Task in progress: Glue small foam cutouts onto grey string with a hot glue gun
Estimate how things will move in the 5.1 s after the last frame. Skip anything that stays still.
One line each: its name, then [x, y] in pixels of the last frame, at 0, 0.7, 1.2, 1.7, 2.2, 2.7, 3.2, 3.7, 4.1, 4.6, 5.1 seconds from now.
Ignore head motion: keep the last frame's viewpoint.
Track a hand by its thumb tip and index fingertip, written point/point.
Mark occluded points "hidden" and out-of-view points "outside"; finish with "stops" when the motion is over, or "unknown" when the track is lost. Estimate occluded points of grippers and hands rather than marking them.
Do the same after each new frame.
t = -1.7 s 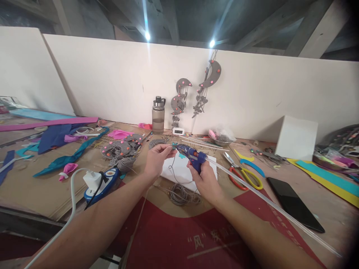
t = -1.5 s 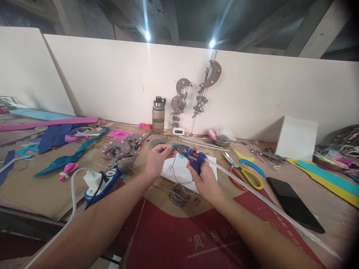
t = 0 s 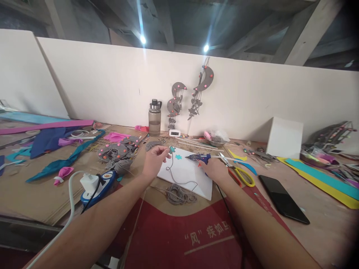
blue hot glue gun: [200, 158] [205, 166] stops
small teal foam cutout: [172, 149] [173, 150] [173, 152] [168, 150] [173, 152] [176, 155] stops
left hand: [170, 149]/[169, 151] [171, 152]/[171, 152] [171, 151]/[171, 153] [167, 148]/[165, 151] [172, 150]/[171, 153] [176, 153]/[174, 155] [176, 153]/[174, 155] [176, 154]/[175, 157] [178, 155]/[178, 155] stops
right hand: [200, 161]/[207, 166] [174, 154]/[182, 148] [174, 156]/[178, 154] [179, 153]/[183, 152] [177, 155]/[182, 150] [180, 154]/[180, 156] stops

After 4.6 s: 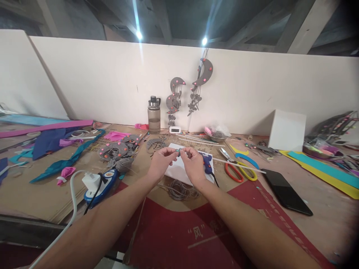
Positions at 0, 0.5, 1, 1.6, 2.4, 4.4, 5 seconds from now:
blue hot glue gun: [207, 161] [207, 161] [207, 161] [207, 161] [207, 161] hidden [192, 152]
small teal foam cutout: [178, 152] [178, 153] [177, 153] [170, 149] hidden [172, 155] [167, 149]
left hand: [179, 152]/[178, 153] [179, 152]/[179, 154] [177, 152]/[176, 153] [168, 147]/[167, 148] [156, 144]/[155, 145] [173, 152]/[170, 154] [167, 147]/[164, 149]
right hand: [181, 151]/[180, 153] [181, 151]/[180, 154] [180, 152]/[178, 155] [180, 153]/[178, 155] [177, 189]/[176, 194] unknown

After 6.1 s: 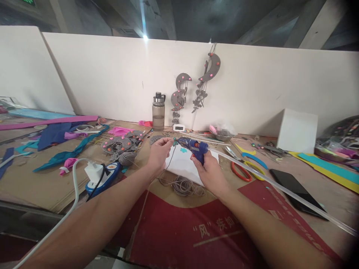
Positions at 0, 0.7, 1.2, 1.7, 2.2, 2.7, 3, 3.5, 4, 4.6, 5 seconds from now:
blue hot glue gun: [195, 147] [195, 148] [195, 148] [195, 148] [195, 148] [208, 147] [209, 153] [214, 160] stops
small teal foam cutout: [175, 142] [175, 142] [176, 142] [175, 142] [175, 142] [172, 140] [174, 142] [179, 142] [177, 141] [181, 144] [191, 141]
left hand: [176, 140]/[173, 143] [175, 141]/[173, 143] [175, 140]/[173, 143] [175, 141]/[173, 143] [175, 140]/[173, 143] [172, 139]/[169, 142] [174, 140]/[170, 144] [175, 142]/[175, 143] [175, 140]/[175, 142] [179, 143]/[179, 145] [176, 141]/[175, 142]
right hand: [194, 157]/[195, 151] [195, 158]/[194, 152] [194, 158]/[194, 152] [194, 158]/[195, 156] [195, 158]/[194, 153] [207, 151]/[210, 159] [209, 156]/[215, 161] [180, 149]/[187, 140] [182, 142]/[183, 140] [184, 143]/[183, 145] [194, 142]/[196, 146]

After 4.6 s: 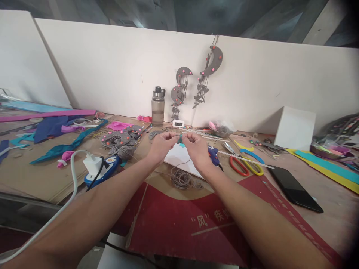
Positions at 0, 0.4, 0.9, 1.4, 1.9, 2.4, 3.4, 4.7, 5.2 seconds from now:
blue hot glue gun: [213, 154] [213, 154] [213, 154] [213, 154] [213, 154] [213, 154] hidden [206, 150] [204, 136]
small teal foam cutout: [181, 138] [191, 136] [181, 141] [180, 142] [181, 142] [181, 142] [177, 141] [171, 139] [176, 147]
left hand: [179, 137]/[179, 140] [175, 135]/[174, 137] [181, 139]/[178, 143] [179, 141]/[178, 143] [182, 141]/[180, 144] [181, 141]/[179, 145] [176, 140]/[174, 142] [172, 138]/[169, 140] [178, 145]/[175, 146]
right hand: [183, 137]/[182, 139] [193, 137]/[196, 141] [184, 140]/[182, 143] [182, 141]/[180, 143] [184, 141]/[182, 143] [183, 141]/[182, 143] [183, 142]/[182, 144] [206, 155]/[212, 157] [205, 145]/[206, 141]

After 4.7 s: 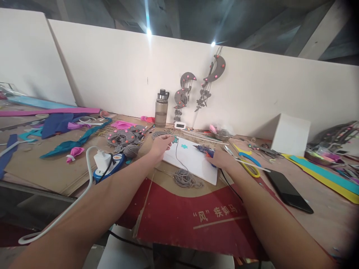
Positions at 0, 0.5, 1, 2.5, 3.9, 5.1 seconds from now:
blue hot glue gun: [207, 152] [206, 139] [202, 136] [191, 143] hidden [213, 151]
small teal foam cutout: [175, 140] [179, 147] [177, 143] [175, 142] [176, 140] [185, 142]
left hand: [176, 139]/[172, 140] [180, 146]/[178, 147] [177, 142]/[174, 143] [175, 141]/[172, 143] [177, 139]/[173, 142] [183, 143]/[182, 145]
right hand: [207, 157]/[212, 159] [206, 147]/[207, 143] [197, 145]/[201, 140] [194, 151]/[194, 147] unknown

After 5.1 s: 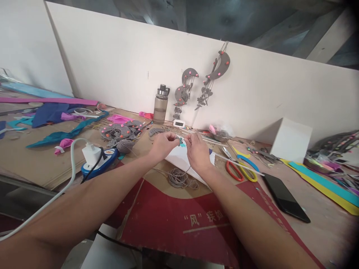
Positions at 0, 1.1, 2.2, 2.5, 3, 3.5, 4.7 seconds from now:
left hand: [179, 141]/[178, 143] [182, 145]/[184, 145] [185, 147]/[185, 149] [185, 147]/[185, 150] [181, 143]/[180, 146] [184, 144]/[184, 145] [187, 144]/[184, 147]
right hand: [186, 139]/[185, 141] [187, 138]/[187, 146] [186, 137]/[187, 148] [185, 139]/[187, 149] [187, 142]/[187, 142] [187, 143]/[186, 144] [187, 139]/[188, 146]

